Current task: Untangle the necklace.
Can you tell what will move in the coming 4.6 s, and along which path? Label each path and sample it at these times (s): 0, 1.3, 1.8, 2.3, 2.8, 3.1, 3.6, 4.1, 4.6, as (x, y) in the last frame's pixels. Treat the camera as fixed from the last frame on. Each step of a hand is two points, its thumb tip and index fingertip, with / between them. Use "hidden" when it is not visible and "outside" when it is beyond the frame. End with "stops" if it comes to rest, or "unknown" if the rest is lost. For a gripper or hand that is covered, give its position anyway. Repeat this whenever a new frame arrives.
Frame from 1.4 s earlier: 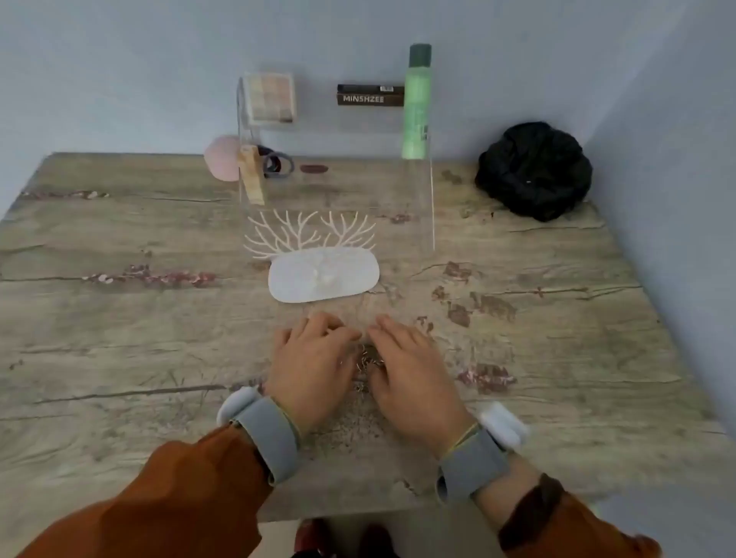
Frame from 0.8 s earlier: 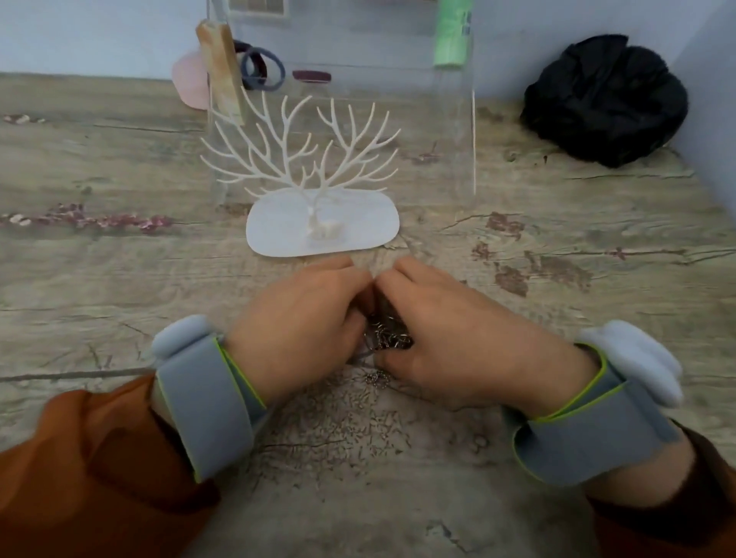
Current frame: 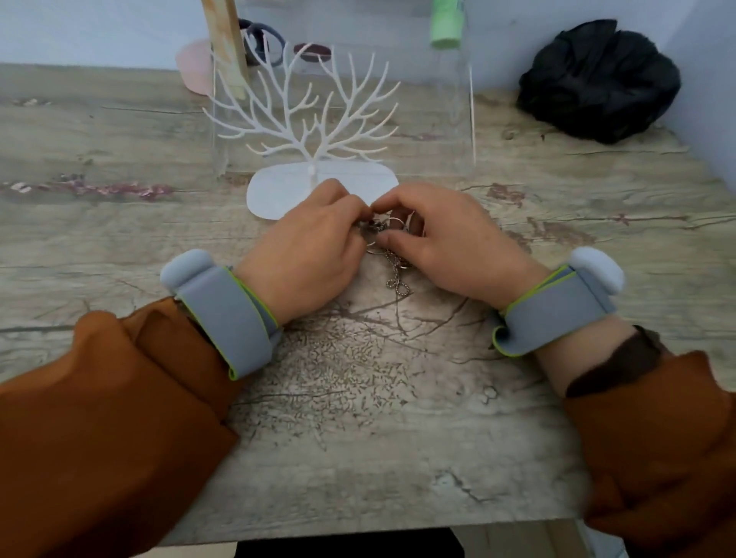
chain necklace with gold ring pendant: (389, 236) (376, 245) (381, 228) (363, 222) (371, 203) (374, 203) (392, 223) (403, 220) (406, 224)
silver necklace with key pendant: (394, 262) (384, 258) (393, 247) (378, 248) (376, 225) (376, 220) (381, 220) (384, 215) (371, 217)
left hand: (353, 226)/(366, 216) (358, 215)/(360, 214) (349, 208)/(350, 198) (329, 193)/(346, 195) (322, 167)/(347, 194) (320, 160)/(354, 170) (295, 138)/(351, 183) (297, 152)/(325, 160) (270, 126)/(325, 156)
right hand: (375, 231)/(370, 206) (384, 218)/(376, 211) (384, 216)/(378, 207) (431, 160)/(424, 160) (488, 126)/(484, 125) (510, 121)/(503, 121) (506, 126)/(506, 130) (529, 132)/(524, 133) (457, 160)/(451, 166)

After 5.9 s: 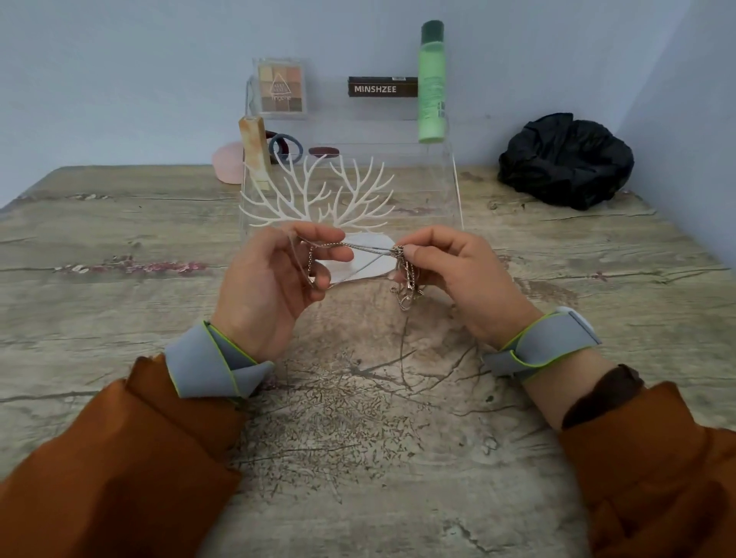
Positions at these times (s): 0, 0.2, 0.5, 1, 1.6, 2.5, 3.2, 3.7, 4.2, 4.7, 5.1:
chain necklace with gold ring pendant: (400, 272) (406, 272) (415, 263) (414, 284) (432, 280) (429, 283) (417, 285) (409, 288) (420, 272) (420, 249) (405, 256)
silver necklace with key pendant: (405, 283) (409, 284) (418, 269) (410, 272) (435, 266) (432, 284) (432, 279) (400, 289) (411, 284) (421, 276) (405, 281)
left hand: (300, 237)/(343, 238) (308, 239)/(346, 244) (335, 263)/(356, 251) (358, 273)/(362, 273) (324, 264)/(327, 271) (372, 315)/(386, 287) (343, 318)/(333, 320) (379, 318)/(386, 303) (364, 303)/(354, 307) (342, 249)/(340, 258) (361, 273)/(363, 278)
right hand: (404, 250)/(394, 250) (413, 242)/(406, 245) (427, 227)/(423, 231) (448, 212)/(437, 218) (482, 205)/(471, 211) (446, 216)/(432, 221) (437, 242)/(430, 241) (408, 290)/(407, 276) (433, 263)/(420, 253) (429, 246)/(424, 229) (415, 254)/(408, 237)

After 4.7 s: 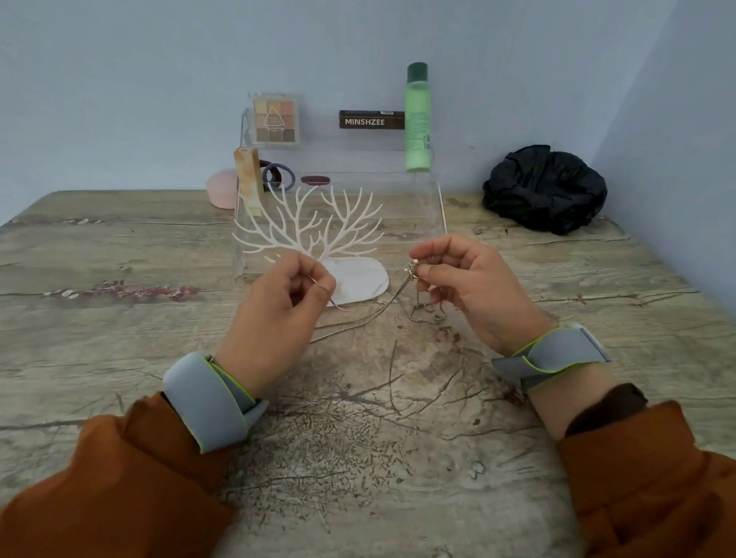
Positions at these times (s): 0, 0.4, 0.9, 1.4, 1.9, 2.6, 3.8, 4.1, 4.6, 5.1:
chain necklace with gold ring pendant: (407, 276) (392, 283) (369, 301) (355, 300) (360, 304) (359, 318) (361, 318) (363, 302) (380, 293) (368, 294)
silver necklace with key pendant: (408, 301) (393, 307) (382, 324) (359, 331) (370, 334) (366, 342) (369, 341) (366, 335) (369, 322) (340, 311)
left hand: (331, 277)/(329, 285) (351, 299)/(352, 304) (375, 314)/(370, 291) (347, 294)/(364, 275) (353, 296)/(356, 287) (354, 319)/(351, 314) (356, 311)/(358, 316) (346, 299)/(348, 302) (335, 291)/(331, 291) (329, 283)/(324, 288)
right hand: (416, 272)/(411, 256) (402, 280)/(396, 264) (380, 308)/(371, 288) (379, 308)/(373, 308) (372, 293)/(372, 301) (363, 308)/(357, 300) (366, 307)/(362, 295) (377, 297)/(365, 285) (387, 287)/(373, 278) (371, 321)/(384, 301)

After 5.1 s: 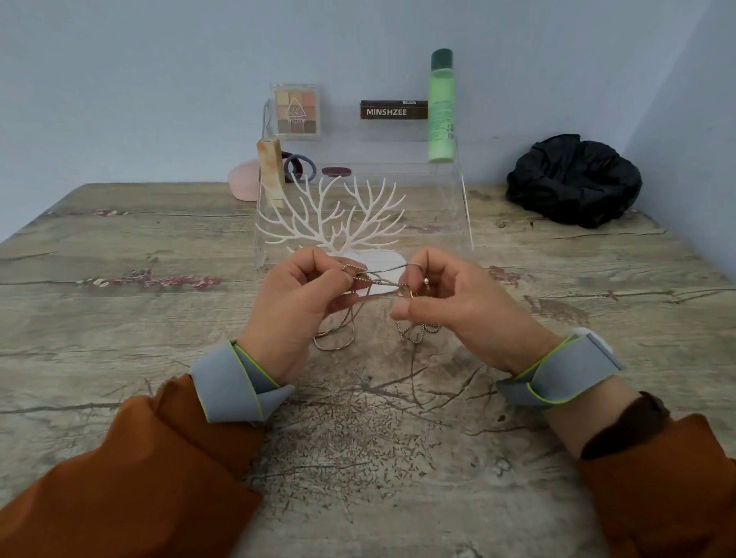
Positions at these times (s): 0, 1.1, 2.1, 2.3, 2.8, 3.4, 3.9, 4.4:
chain necklace with gold ring pendant: (391, 285) (388, 307) (452, 305) (451, 317) (402, 337) (406, 320) (412, 309) (390, 287)
silver necklace with key pendant: (362, 301) (388, 326) (406, 326) (406, 326) (395, 330) (399, 312) (387, 308) (409, 320)
left hand: (351, 273)/(347, 278) (344, 272)/(344, 279) (355, 299)/(345, 318) (356, 307)/(347, 316) (395, 335)/(392, 327) (375, 299)/(374, 305) (365, 281)/(368, 285) (402, 313)/(409, 300)
right hand: (394, 312)/(408, 293) (533, 194)/(529, 216) (495, 210)/(469, 192) (474, 223)/(447, 201) (407, 340)/(377, 272) (419, 293)/(405, 261) (441, 262)/(421, 232) (420, 283)/(387, 243)

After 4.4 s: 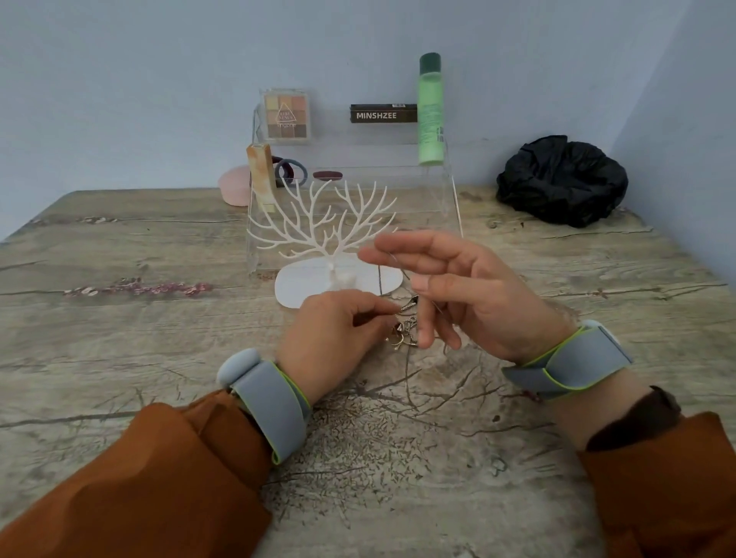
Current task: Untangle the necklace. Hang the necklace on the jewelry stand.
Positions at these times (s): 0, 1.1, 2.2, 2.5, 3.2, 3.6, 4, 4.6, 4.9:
chain necklace with gold ring pendant: (383, 290) (344, 286) (355, 254) (316, 211) (264, 121) (265, 125) (291, 141) (321, 189) (303, 193)
silver necklace with key pendant: (403, 322) (409, 329) (395, 336) stops
left hand: (395, 316)/(402, 303) (364, 336)/(395, 316) (376, 393)/(398, 358) (345, 289)/(344, 263) (272, 167)/(275, 186) (248, 132)/(256, 153) (275, 140)/(282, 156) (288, 190)/(302, 185) (285, 244)/(305, 230)
right hand: (413, 286)/(379, 247) (394, 142)/(293, 69) outside outside outside (324, 7)/outside (348, 44)/(330, 14) (359, 66)/(339, 44) (339, 86)/(317, 72)

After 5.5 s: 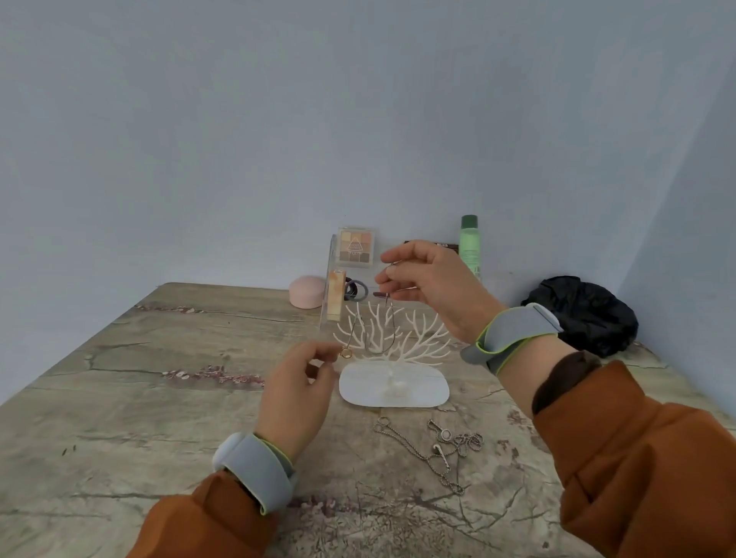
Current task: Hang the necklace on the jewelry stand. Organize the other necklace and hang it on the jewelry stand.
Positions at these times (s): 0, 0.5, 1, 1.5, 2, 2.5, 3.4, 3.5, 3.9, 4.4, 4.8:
chain necklace with gold ring pendant: (374, 334) (366, 339) (369, 341) (368, 344) stops
silver necklace with key pendant: (440, 446) (440, 446) (440, 446) (440, 446) (440, 446) (440, 446) (448, 445) (442, 447) (434, 443) (441, 441) (461, 398)
left hand: (326, 364)/(345, 348) (316, 360)/(330, 349) (317, 364)/(334, 357) (321, 366)/(338, 361) (322, 365)/(338, 361) (321, 366)/(336, 360) (440, 427)/(441, 428) (440, 430)/(443, 429) (465, 456)/(431, 452) (440, 389)/(432, 402) (467, 265)/(470, 273)
right hand: (387, 272)/(380, 262) (358, 285)/(350, 280) (363, 298)/(344, 286) (369, 309)/(354, 303) (384, 346)/(366, 345) (402, 367)/(381, 367) (472, 418)/(459, 415) (463, 424)/(451, 420) (446, 426)/(442, 420) (466, 387)/(466, 397) (533, 267)/(520, 296)

